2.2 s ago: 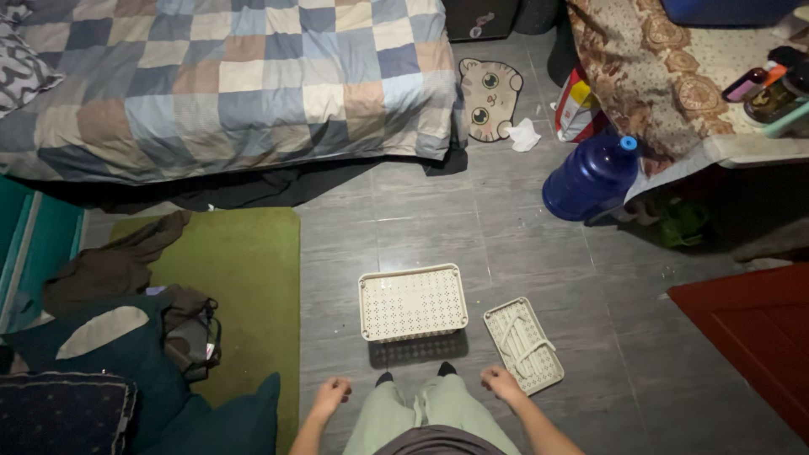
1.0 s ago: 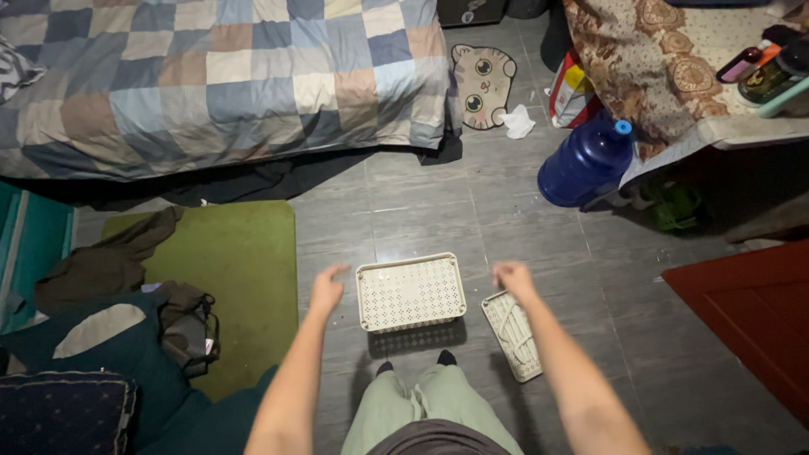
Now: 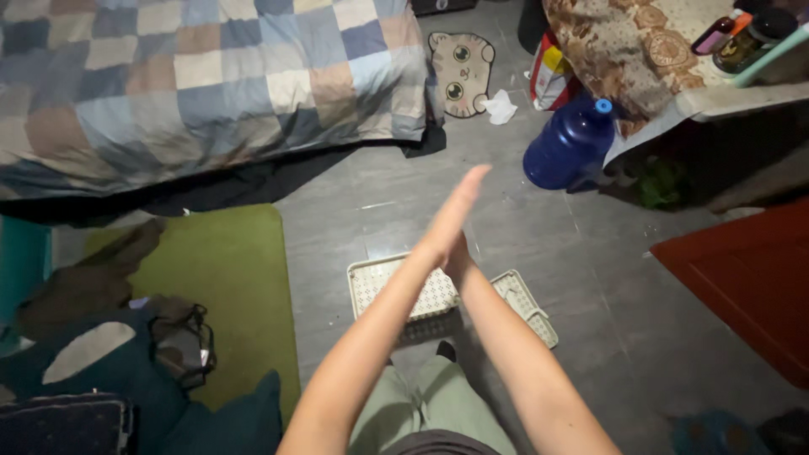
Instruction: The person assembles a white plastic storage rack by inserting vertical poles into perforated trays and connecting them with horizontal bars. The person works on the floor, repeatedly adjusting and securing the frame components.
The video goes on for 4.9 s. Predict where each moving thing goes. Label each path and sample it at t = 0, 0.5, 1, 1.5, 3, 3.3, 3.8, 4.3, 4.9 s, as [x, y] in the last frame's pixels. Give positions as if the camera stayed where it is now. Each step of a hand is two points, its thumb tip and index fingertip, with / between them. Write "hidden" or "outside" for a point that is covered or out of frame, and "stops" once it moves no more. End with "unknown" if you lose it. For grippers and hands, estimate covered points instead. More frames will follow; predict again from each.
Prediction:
left hand: [471, 193]/[477, 172] [413, 166]/[424, 164] [440, 146]/[460, 132] [388, 171]/[394, 159] [456, 239]/[457, 220] [510, 281]/[515, 266] [532, 317]/[543, 312] [553, 318]/[540, 317] [522, 328]/[522, 312]
right hand: [446, 202]/[417, 185] [484, 143]/[452, 110] [443, 179]/[443, 159] [457, 153]/[394, 136] [640, 251]/[579, 211] [668, 350]/[613, 308] [649, 375]/[607, 347] [615, 362]/[582, 351] [564, 367]/[552, 367]

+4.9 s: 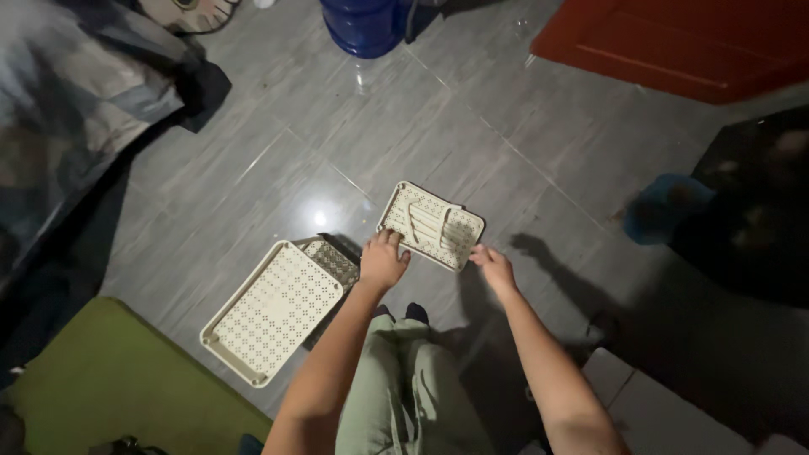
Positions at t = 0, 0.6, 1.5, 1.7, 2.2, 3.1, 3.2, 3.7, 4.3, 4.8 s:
curved cream plastic handle: [445, 225] [445, 225] [439, 234] [430, 234] [409, 220] stops
white plastic pole: hidden [421, 234] [421, 234] [421, 234] [421, 234] [417, 230] [420, 230] [408, 226] [320, 269] [257, 340]
white plastic pole: hidden [424, 223] [424, 223] [424, 223] [434, 232] [445, 230] [438, 227] [423, 231] [362, 224] [280, 262]
left hand: [409, 254]/[399, 235] [400, 241]/[404, 221] [405, 241]/[402, 221] [407, 233]/[396, 227] [404, 226]/[396, 220] [415, 239]/[411, 237] [423, 240]/[416, 237] [427, 241]/[423, 238] [335, 265]/[329, 267] [278, 331]/[274, 330]
right hand: [478, 242]/[469, 245] [458, 252]/[459, 246] [446, 243]/[449, 238] [424, 237]/[426, 237] [449, 249]/[454, 236] [458, 258]/[464, 259] [453, 258]/[453, 258] [435, 272]/[433, 272] [381, 260]/[383, 261] [329, 295]/[335, 293]

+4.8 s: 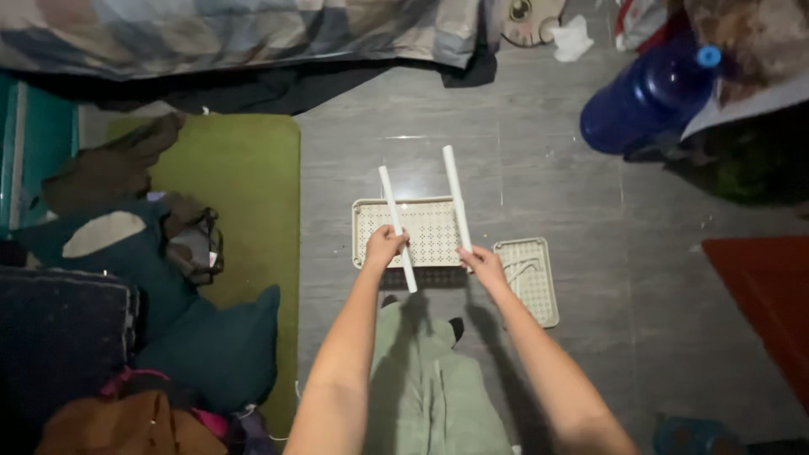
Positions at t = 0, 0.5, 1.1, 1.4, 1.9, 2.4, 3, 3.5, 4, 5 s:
white plastic pole: [398, 229] [397, 223] [368, 215] [363, 213] [380, 224] [375, 249] [373, 240] [373, 220] stops
white plastic pole: [458, 206] [416, 209] [464, 199] [478, 210] [442, 221] [420, 222] [418, 224] [401, 232] [383, 234] [382, 218]
left hand: [406, 238]/[401, 235] [406, 227]/[407, 226] [376, 220]/[381, 217] [369, 220]/[375, 215] [388, 231]/[390, 232] [380, 255]/[377, 256] [376, 256]/[369, 252] [394, 240]/[391, 232] [386, 250]/[378, 240] [478, 275]/[492, 241]
right hand: [459, 253]/[457, 256] [423, 255]/[419, 255] [451, 244]/[451, 235] [467, 253]/[467, 245] [437, 265]/[442, 258] [421, 270]/[426, 262] [419, 268]/[423, 264] [401, 276]/[404, 274] [386, 290]/[387, 288] [480, 298]/[492, 289]

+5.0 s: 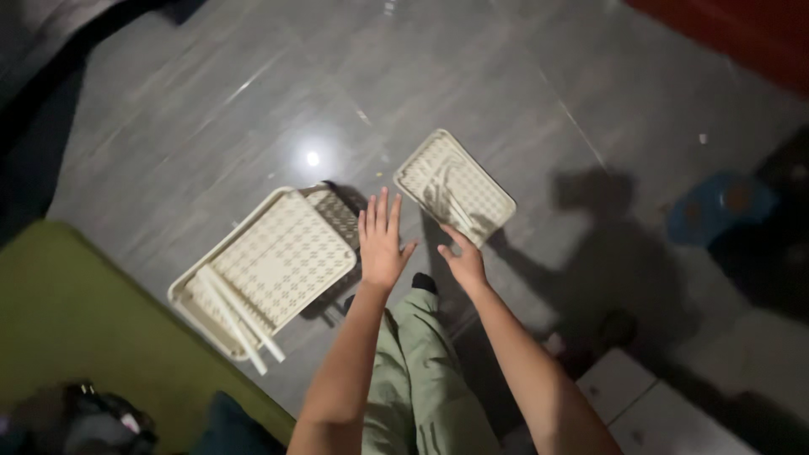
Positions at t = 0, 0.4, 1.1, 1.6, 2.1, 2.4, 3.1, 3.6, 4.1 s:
cream perforated plastic tray: [455, 187] [455, 187] [455, 187] [455, 187] [485, 189] [478, 177] stops
white plastic pole: [446, 205] [446, 205] [446, 205] [446, 205] [468, 203] [466, 210] [480, 203] [447, 189] [493, 181]
white plastic pole: [453, 200] [453, 200] [453, 200] [461, 192] [466, 205] [465, 213] [476, 213] [503, 207] [503, 181]
left hand: [417, 242]/[397, 195] [456, 236]/[458, 190] [430, 244]/[434, 215] [425, 239]/[426, 217] [427, 231]/[425, 214] [438, 237]/[433, 226] [445, 245]/[445, 238] [429, 230]/[425, 221] [448, 207]/[454, 218]
right hand: [440, 247]/[444, 225] [473, 243]/[481, 229] [466, 228]/[479, 213] [452, 232]/[474, 215] [459, 248]/[473, 235] [459, 255]/[466, 246] [450, 259]/[446, 259] [464, 248]/[457, 251] [476, 231]/[481, 233]

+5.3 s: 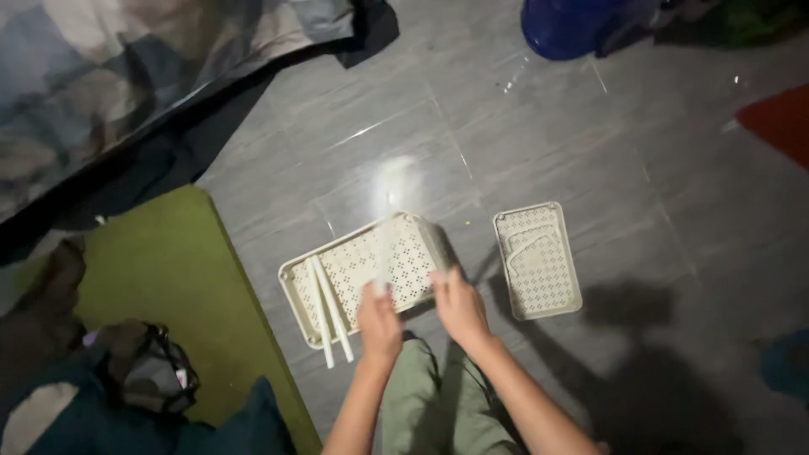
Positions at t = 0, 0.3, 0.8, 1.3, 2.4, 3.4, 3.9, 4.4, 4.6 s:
white plastic pole: [384, 243] [361, 286] [406, 295] [379, 264] [375, 242] [362, 210] [385, 233] [430, 247] [419, 268]
white plastic pole: [427, 238] [374, 280] [399, 244] [369, 256] [390, 224] [381, 203] [392, 223] [434, 243] [429, 253]
left hand: [388, 291]/[386, 281] [367, 299]/[367, 307] [392, 303]/[395, 309] [376, 299]/[390, 310] [391, 285]/[395, 278] [393, 255]/[391, 248] [405, 271]/[407, 264] [438, 298]/[427, 285] [423, 298]/[423, 286]
right hand: [437, 278]/[446, 271] [404, 330]/[404, 313] [412, 316]/[413, 310] [413, 310]/[418, 305] [423, 279]/[419, 275] [419, 271]/[411, 271] [416, 277]/[414, 276] [418, 263]/[422, 254] [420, 274]/[417, 265]

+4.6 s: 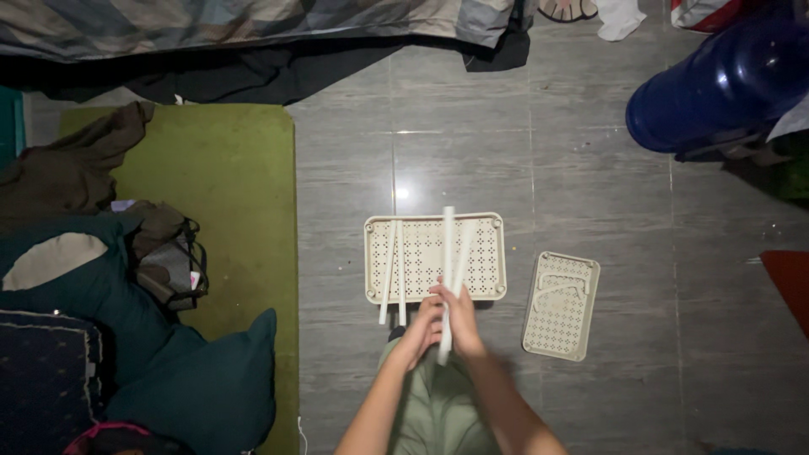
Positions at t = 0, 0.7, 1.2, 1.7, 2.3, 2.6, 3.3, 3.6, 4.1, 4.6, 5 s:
white plastic pole: [388, 272] [388, 272] [388, 272] [384, 270] [407, 280] [419, 295] [458, 246] [409, 300] [399, 234] [405, 270] [453, 320]
white plastic pole: [402, 272] [402, 272] [402, 272] [396, 270] [413, 280] [423, 295] [469, 244] [415, 301] [406, 231] [412, 269] [461, 315]
white plastic pole: [447, 283] [451, 272] [461, 289] [429, 280] [417, 288] [426, 303] [466, 235] [413, 291] [407, 219] [412, 260] [457, 304]
white plastic pole: [460, 273] [459, 291] [465, 301] [451, 281] [423, 286] [436, 294] [462, 288] [429, 280] [443, 284] [448, 281] [464, 291]
left hand: [443, 312]/[444, 301] [448, 310]/[445, 296] [444, 319]/[447, 317] [402, 303]/[389, 290] [418, 299]/[414, 298] [426, 308]/[426, 303] [429, 287]/[424, 261] [418, 301]/[420, 297] [397, 266]/[385, 251] [422, 281]/[415, 273] [454, 313]/[445, 298]
right hand: [446, 289]/[443, 279] [450, 289]/[445, 289] [455, 298]/[454, 294] [457, 297]/[459, 282] [422, 315]/[425, 301] [435, 319]/[436, 309] [455, 297]/[455, 297] [435, 320]/[437, 304] [437, 292]/[436, 300] [453, 305]/[455, 311] [459, 307]/[452, 306]

